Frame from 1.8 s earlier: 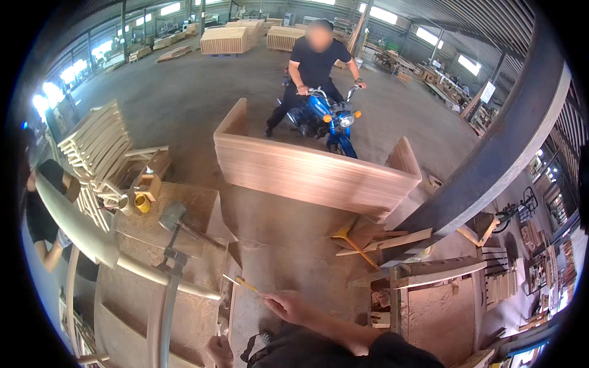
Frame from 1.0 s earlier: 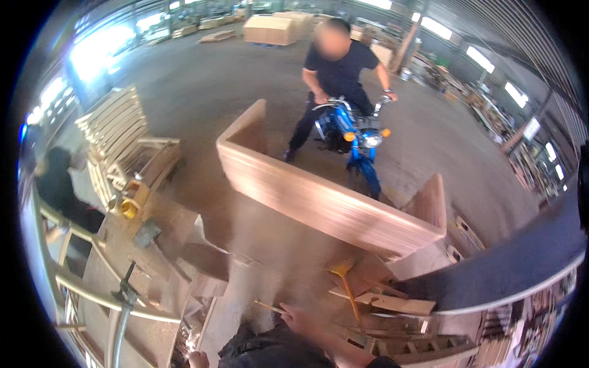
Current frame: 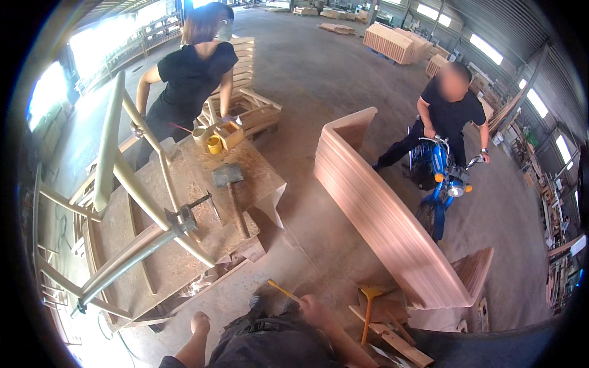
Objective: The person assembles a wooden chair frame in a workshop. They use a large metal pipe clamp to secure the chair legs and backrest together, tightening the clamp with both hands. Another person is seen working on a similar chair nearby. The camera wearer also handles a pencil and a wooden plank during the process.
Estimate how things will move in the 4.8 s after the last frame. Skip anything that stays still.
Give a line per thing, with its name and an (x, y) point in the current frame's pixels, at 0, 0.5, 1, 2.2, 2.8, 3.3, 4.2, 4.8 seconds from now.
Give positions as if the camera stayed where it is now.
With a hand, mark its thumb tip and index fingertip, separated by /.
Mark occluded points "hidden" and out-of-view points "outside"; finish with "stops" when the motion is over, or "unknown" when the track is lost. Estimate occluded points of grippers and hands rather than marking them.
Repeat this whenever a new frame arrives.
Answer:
yellow toothbrush: (286, 293) (272, 290) (266, 288) (268, 291) (250, 295) (235, 297) (204, 296) (187, 287)
left hand: (206, 318)/(208, 319) (205, 318)/(206, 315) (199, 323)/(203, 322) (204, 332)/(204, 336) (182, 304)/(158, 291) (191, 325)/(179, 313) (111, 248)/(103, 236) (118, 239)/(119, 240)
right hand: (303, 302)/(304, 301) (288, 302)/(290, 300) (281, 298)/(281, 297) (284, 298)/(284, 295) (261, 308)/(265, 307) (247, 313)/(252, 310) (220, 317)/(221, 309) (201, 315)/(197, 307)

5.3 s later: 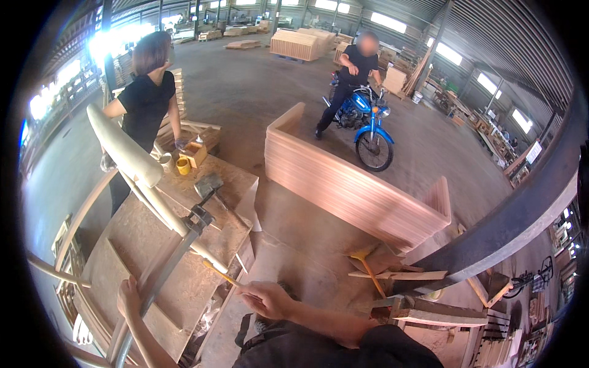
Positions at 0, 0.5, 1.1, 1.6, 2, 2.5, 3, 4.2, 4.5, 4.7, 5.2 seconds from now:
yellow toothbrush: (223, 275) (214, 279) (218, 283) (220, 282) (221, 282) (220, 284) (220, 283) (226, 288) (230, 290) (223, 295) (207, 263)
left hand: (130, 276)/(131, 286) (128, 275)/(130, 285) (128, 276)/(130, 284) (129, 276)/(129, 285) (129, 276)/(130, 285) (128, 277)/(130, 287) (128, 277)/(130, 285) (134, 286)/(134, 287) (136, 287)/(138, 296) (135, 297)/(135, 297) (121, 273)/(126, 281)
right hand: (245, 298)/(239, 293) (236, 300)/(231, 295) (239, 303)/(234, 298) (243, 302)/(238, 299) (244, 303)/(238, 299) (243, 303)/(238, 299) (242, 304)/(238, 300) (254, 308)/(242, 300) (260, 309)/(246, 298) (253, 309)/(238, 293) (236, 285)/(226, 267)

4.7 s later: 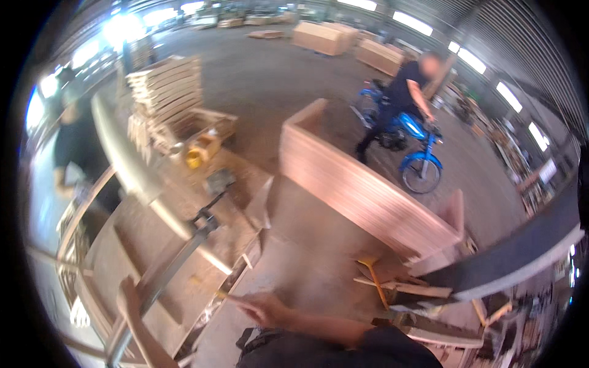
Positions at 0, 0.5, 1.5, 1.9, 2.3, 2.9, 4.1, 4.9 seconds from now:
yellow toothbrush: (215, 292) (202, 258) (174, 247) (174, 227) (175, 228) (171, 225) (170, 221) (160, 219)
left hand: (132, 281)/(132, 281) (122, 256)/(126, 264) (135, 256)/(139, 263) (135, 255)/(139, 262) (134, 254)/(137, 259) (138, 256)/(141, 262) (135, 251)/(138, 260) (135, 252)/(137, 258)
right hand: (244, 309)/(230, 292) (230, 283)/(222, 264) (192, 272)/(182, 257) (186, 248)/(179, 232) (188, 247)/(182, 233) (185, 244)/(183, 234) (171, 206)/(173, 205) (161, 201)/(162, 200)

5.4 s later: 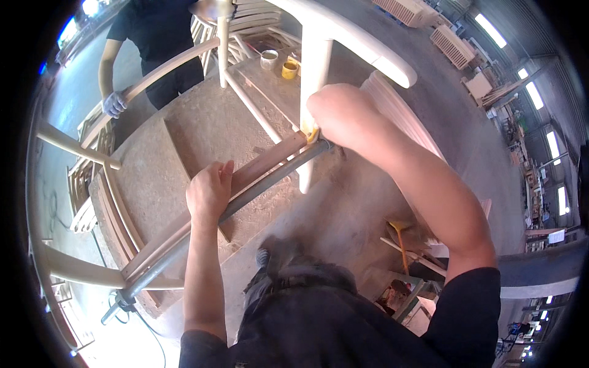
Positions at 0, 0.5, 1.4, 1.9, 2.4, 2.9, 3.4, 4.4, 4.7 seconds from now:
yellow toothbrush: (314, 133) (315, 138) (160, 248) (168, 308) (153, 257) (217, 149) (212, 147) (208, 152) (226, 147)
long metal pipe clamp: (230, 208) (230, 208) (230, 208) (230, 208) (230, 208) (247, 213) (236, 209) (229, 219) (211, 229)
left hand: (231, 164)/(223, 174) (230, 163)/(223, 172) (216, 280)/(218, 282) (182, 322)/(185, 290) (168, 266)/(171, 255) (229, 165)/(216, 171) (222, 167)/(212, 176) (222, 172)/(212, 181) (232, 161)/(222, 173)
right hand: (332, 119)/(328, 117) (331, 120)/(330, 121) (179, 238)/(173, 228) (184, 305)/(176, 297) (347, 176)/(346, 172) (349, 107)/(346, 120) (344, 109)/(343, 117) (334, 101)/(331, 102) (327, 102)/(325, 108)

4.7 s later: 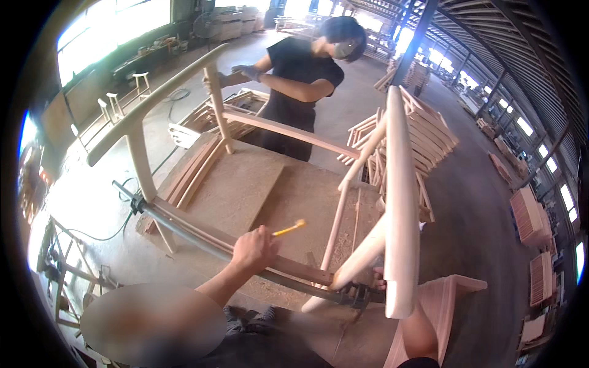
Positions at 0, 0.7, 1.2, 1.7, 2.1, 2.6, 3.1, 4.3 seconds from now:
yellow toothbrush: (284, 231) (261, 220) (204, 246) (199, 240) (194, 240) (186, 255) (178, 269) hidden
long metal pipe clamp: (225, 255) (221, 256) (220, 255) (223, 255) (231, 260) (230, 265) (223, 289) (173, 315)
left hand: (277, 243)/(264, 241) (264, 233)/(255, 234) (223, 251)/(223, 260) (220, 240)/(222, 244) (214, 241)/(220, 244) (211, 243)/(211, 244) (201, 269)/(201, 269) outside
right hand: (383, 271)/(377, 274) (407, 273)/(398, 273) (421, 285)/(415, 279) (399, 293)/(385, 290) (362, 300)/(360, 296) (378, 274)/(371, 279) (373, 302)/(365, 300) (243, 365)/(255, 358)

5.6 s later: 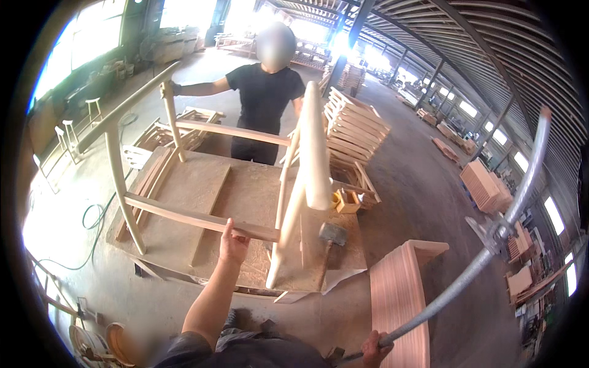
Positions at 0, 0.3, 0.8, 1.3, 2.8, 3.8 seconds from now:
long metal pipe clamp: (465, 278) (453, 263) (445, 260) (419, 249) (419, 284) (430, 284)
wooden chair frame: (235, 184) (237, 184) (231, 180) (199, 149) (203, 131) (231, 128)
left hand: (229, 220)/(237, 221) (233, 218)/(234, 218) (225, 221)/(226, 221) (174, 187)/(176, 190) (143, 152)/(144, 145) (271, 199)/(256, 162)
right hand: (374, 337)/(372, 345) (372, 336)/(370, 349) (369, 330)/(366, 340) (364, 312)/(364, 322) (322, 341)/(316, 347) (340, 334)/(336, 343)

